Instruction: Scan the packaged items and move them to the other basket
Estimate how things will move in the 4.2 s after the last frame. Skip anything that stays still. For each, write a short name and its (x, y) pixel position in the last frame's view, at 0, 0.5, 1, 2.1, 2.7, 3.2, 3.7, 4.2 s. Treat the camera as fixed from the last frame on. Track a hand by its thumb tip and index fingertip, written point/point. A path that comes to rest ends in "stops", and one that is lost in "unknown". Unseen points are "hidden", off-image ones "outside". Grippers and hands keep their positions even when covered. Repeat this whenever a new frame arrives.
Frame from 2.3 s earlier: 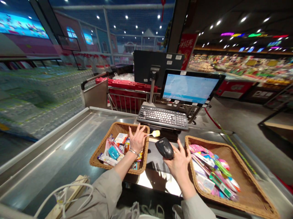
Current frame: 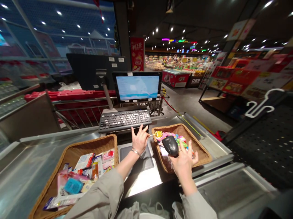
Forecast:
black handheld barcode scanner: (171, 145) (184, 146) (189, 149) (155, 141) (136, 145) (131, 147) stops
yellow lollipop: (158, 134) (166, 136) (171, 136) hidden hidden hidden hidden hidden
left hand: (149, 135)/(149, 137) (157, 137)/(158, 138) (164, 137)/(164, 137) (130, 143)/(125, 133) (94, 158)/(89, 150) (79, 172)/(77, 162) (88, 180)/(89, 181) (92, 180)/(90, 183)
right hand: (172, 151)/(174, 145) (183, 151)/(186, 148) (188, 153)/(192, 150) (155, 145)/(157, 143) (137, 150)/(140, 149) (131, 152)/(134, 150) (130, 153)/(133, 151) (133, 153)/(135, 151)

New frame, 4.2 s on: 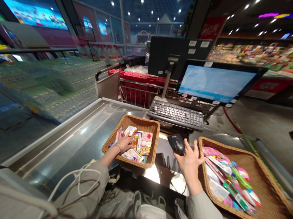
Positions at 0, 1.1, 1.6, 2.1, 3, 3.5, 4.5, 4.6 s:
black handheld barcode scanner: (177, 144) (181, 144) (181, 144) (185, 145) (184, 145) (183, 146) stops
pale pink and cream candy pack: hidden hidden hidden hidden (141, 135) (145, 135) (163, 130) (165, 130)
left hand: (134, 147)/(132, 148) (139, 133)/(137, 136) unknown
right hand: (176, 148)/(178, 148) (181, 150)/(183, 150) (181, 149)/(183, 148) (184, 149)/(186, 149) (184, 150)/(184, 150) (184, 151)/(184, 150) (184, 154)/(185, 152) (185, 154)/(185, 152)

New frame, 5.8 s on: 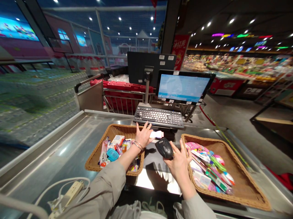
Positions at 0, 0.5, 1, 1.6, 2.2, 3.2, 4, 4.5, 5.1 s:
black handheld barcode scanner: (164, 148) (167, 150) (186, 154) (209, 163) (230, 171) (218, 159) (182, 142) (173, 141) (171, 141)
pale pink and cream candy pack: (157, 134) (160, 134) (173, 138) (190, 144) (199, 151) hidden hidden hidden hidden
left hand: (154, 138)/(154, 131) (156, 137)/(156, 131) (169, 140)/(169, 133) (185, 146)/(185, 139) (195, 153)/(196, 146) (183, 147)/(185, 135) (144, 140)/(144, 131) (123, 144)/(125, 138) (120, 151)/(121, 148)
right hand: (167, 155)/(166, 151) (170, 157)/(169, 153) (186, 159)/(187, 158) (207, 167)/(211, 164) (228, 174)/(235, 173) (214, 161)/(218, 160) (180, 145)/(183, 143) (171, 144)/(175, 140) (169, 144)/(173, 140)

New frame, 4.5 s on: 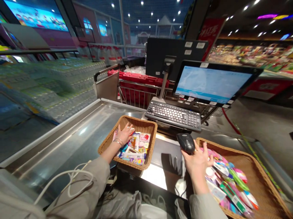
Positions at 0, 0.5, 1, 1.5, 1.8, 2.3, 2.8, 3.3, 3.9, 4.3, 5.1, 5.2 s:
black handheld barcode scanner: (186, 143) (184, 143) (184, 143) (184, 144) (183, 145) (184, 146) (184, 146) (184, 146) (184, 146) (182, 145) (180, 148) (180, 148)
pink candy tube with green end: (129, 140) (129, 140) (131, 141) (134, 138) (134, 139) (135, 140) (135, 139) (135, 140) (138, 137) (148, 129) (163, 130) (164, 131)
left hand: (132, 136)/(135, 131) (129, 142)/(130, 139) (130, 136)/(130, 136) (130, 137)/(131, 135) (132, 139)/(130, 138) (132, 142)/(131, 139) (131, 139)/(132, 136) (134, 141)/(132, 139) (134, 136)/(135, 134) (142, 130)/(143, 128) (156, 130)/(156, 131) (157, 131)/(157, 131)
right hand: (184, 146)/(188, 143) (182, 146)/(186, 142) (183, 147)/(187, 144) (182, 147)/(186, 144) (181, 148)/(185, 146) (183, 150)/(186, 147) (183, 151)/(186, 148) (182, 150)/(186, 146) (182, 149)/(187, 145) (181, 149)/(184, 148) (180, 155)/(181, 153) (181, 155)/(181, 153)

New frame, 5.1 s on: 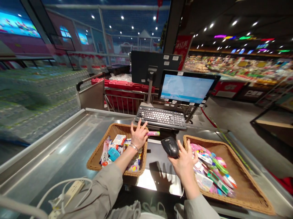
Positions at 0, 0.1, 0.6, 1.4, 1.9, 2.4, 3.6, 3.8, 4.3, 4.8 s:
black handheld barcode scanner: (170, 147) (170, 147) (172, 149) (182, 150) (207, 158) (227, 168) (247, 180) (234, 169) (202, 149) (178, 141)
pink candy tube with green end: (153, 133) (155, 133) (158, 135) (166, 135) (179, 139) (194, 145) (210, 156) hidden hidden hidden
left hand: (148, 134)/(147, 134) (149, 134)/(149, 134) (152, 135)/(153, 134) (160, 135)/(159, 135) (174, 138)/(173, 137) (186, 143)/(186, 140) (200, 151)/(205, 147) (192, 145)/(196, 141) (167, 139)/(168, 133) (141, 139)/(143, 134)
right hand: (172, 153)/(172, 152) (172, 154)/(172, 152) (173, 155)/(173, 152) (183, 156)/(184, 153) (205, 161)/(210, 158) (224, 171)/(232, 169) (245, 182)/(255, 182) (230, 170)/(238, 171) (200, 152)/(205, 149) (177, 145)/(181, 141)

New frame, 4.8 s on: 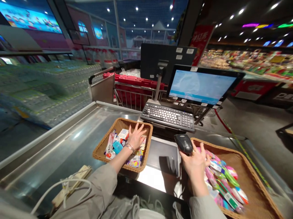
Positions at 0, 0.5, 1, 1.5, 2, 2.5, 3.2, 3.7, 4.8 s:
black handheld barcode scanner: (184, 144) (174, 142) (174, 143) (175, 143) (179, 146) (179, 148) (179, 148) (176, 148) (176, 150)
small white and red box: (123, 134) (123, 134) (123, 134) (126, 133) (125, 133) (132, 136) (133, 133) (140, 132) (164, 127)
left hand: (144, 136)/(147, 131) (129, 135)/(127, 129) (130, 136)/(123, 130) (131, 138)/(127, 134) (129, 137)/(125, 133) (134, 143)/(131, 134) (132, 139)/(134, 128) (136, 134)/(140, 126) (158, 133)/(161, 121)
right hand: (182, 148)/(187, 143) (172, 146)/(176, 142) (172, 146)/(175, 143) (173, 147)/(176, 146) (178, 150)/(182, 146) (177, 152)/(182, 147) (176, 152)/(182, 148) (174, 153)/(177, 150) (177, 157)/(178, 154)

